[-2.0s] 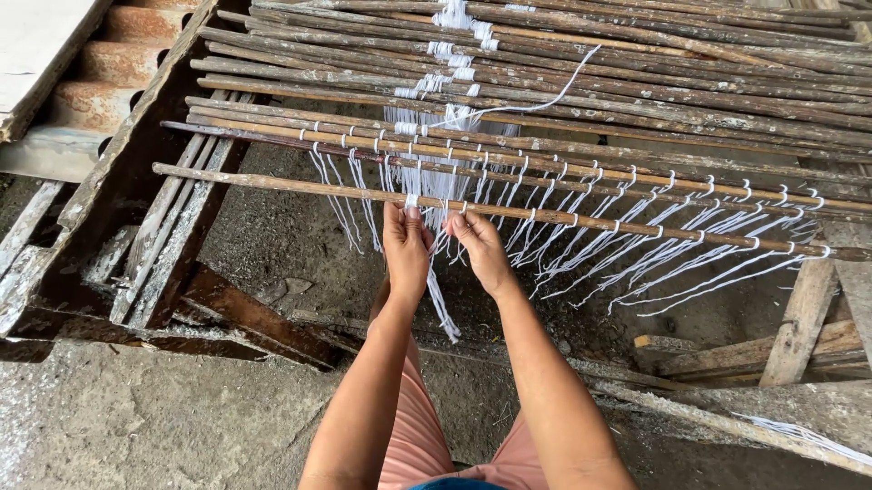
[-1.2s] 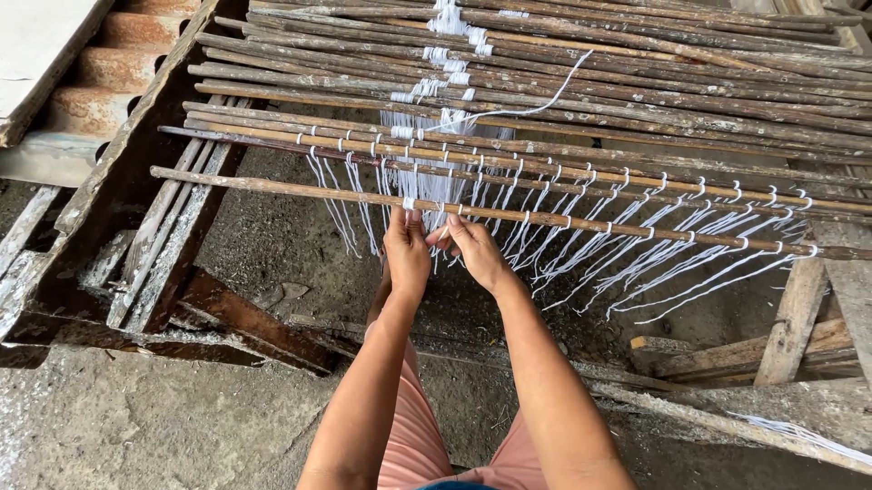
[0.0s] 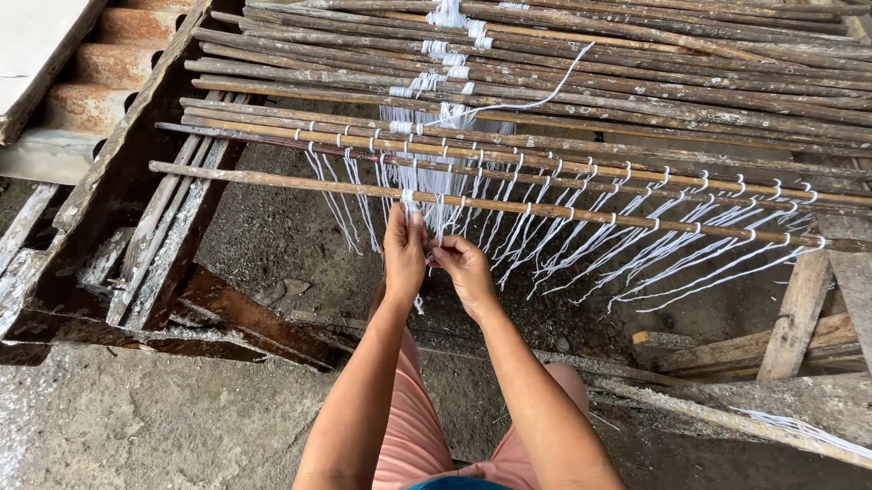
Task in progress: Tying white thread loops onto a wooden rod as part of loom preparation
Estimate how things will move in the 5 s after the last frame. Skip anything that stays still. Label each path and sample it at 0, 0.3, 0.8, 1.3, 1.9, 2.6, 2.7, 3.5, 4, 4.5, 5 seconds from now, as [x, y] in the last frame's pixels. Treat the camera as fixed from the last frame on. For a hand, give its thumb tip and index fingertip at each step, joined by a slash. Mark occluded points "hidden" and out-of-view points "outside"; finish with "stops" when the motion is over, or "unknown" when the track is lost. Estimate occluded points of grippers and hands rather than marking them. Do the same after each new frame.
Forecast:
white thread loop: [450, 237] [445, 239] [445, 245] [453, 260] [481, 236] [465, 241] [462, 242] [477, 258] [480, 264] [479, 245] [479, 245]
left hand: [418, 217]/[424, 222] [437, 253]/[432, 245] [437, 265]/[434, 267] [418, 251]/[416, 253] [424, 249]/[421, 252] [430, 254]/[427, 257] [427, 251]/[422, 253] [413, 246]/[403, 243] [412, 249]/[404, 245] [421, 253]/[418, 235] [400, 226]/[407, 233]
right hand: [432, 248]/[431, 240] [433, 246]/[436, 243] [432, 256]/[437, 256] [457, 281]/[450, 281] [468, 215]/[460, 231] [453, 215]/[439, 215] [462, 218]/[442, 220] [439, 278]/[440, 305] [444, 296]/[438, 310] [449, 364]/[460, 369] [405, 225]/[407, 221]

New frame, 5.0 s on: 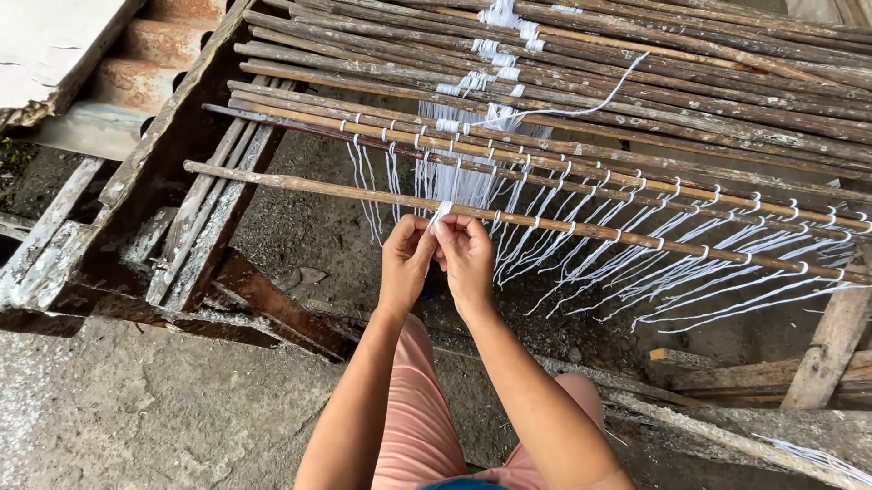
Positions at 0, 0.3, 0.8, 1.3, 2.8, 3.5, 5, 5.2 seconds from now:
bunch of white thread loops: [437, 223] [436, 221] [435, 221] [394, 220] [362, 211] [363, 211] [335, 204] [336, 205]
white thread loop: hidden hidden hidden [444, 224] [421, 245] [434, 244] [442, 247] [442, 247]
white thread loop: hidden hidden hidden hidden hidden hidden [350, 229] [367, 238]
left hand: [437, 226]/[443, 233] [428, 217]/[435, 226] [423, 213]/[430, 220] [382, 206]/[392, 209] [354, 199]/[367, 213] [363, 204]/[374, 205] [334, 197]/[343, 189] [343, 197]/[354, 194]
right hand: [439, 225]/[442, 220] [441, 221]/[442, 223] [443, 216]/[444, 218] [467, 218]/[468, 211] [420, 236]/[407, 207] [428, 240]/[413, 259] [383, 218]/[374, 214] [393, 228]/[382, 225]

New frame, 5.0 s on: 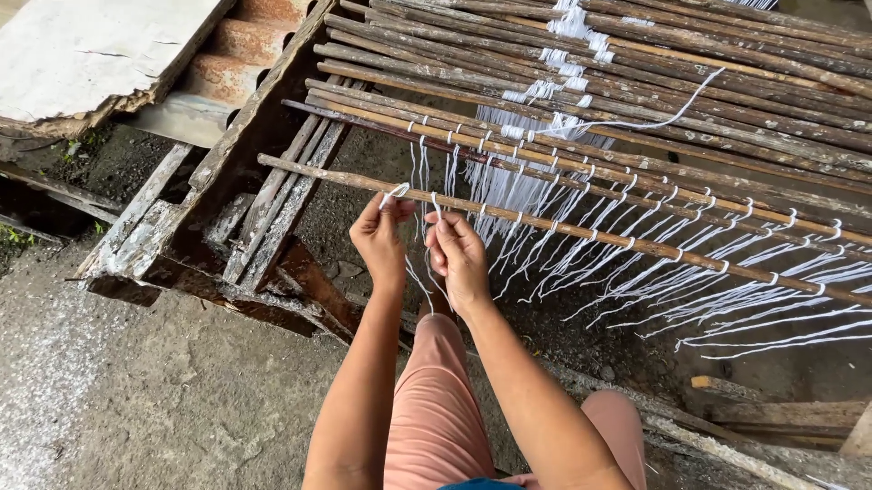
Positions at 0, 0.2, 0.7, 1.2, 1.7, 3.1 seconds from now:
bunch of white thread loops: [394, 206] [393, 206] [387, 214] [383, 206] [371, 209] hidden
left hand: [394, 198]/[402, 191] [401, 199]/[412, 196] [379, 222]/[386, 218] [364, 216]/[373, 216] [374, 218]/[366, 210] [358, 164]/[345, 128]
right hand: [440, 222]/[431, 217] [447, 233]/[436, 229] [458, 345]/[473, 337] [396, 218]/[387, 216] [407, 254]/[406, 232] [738, 157]/[734, 151]

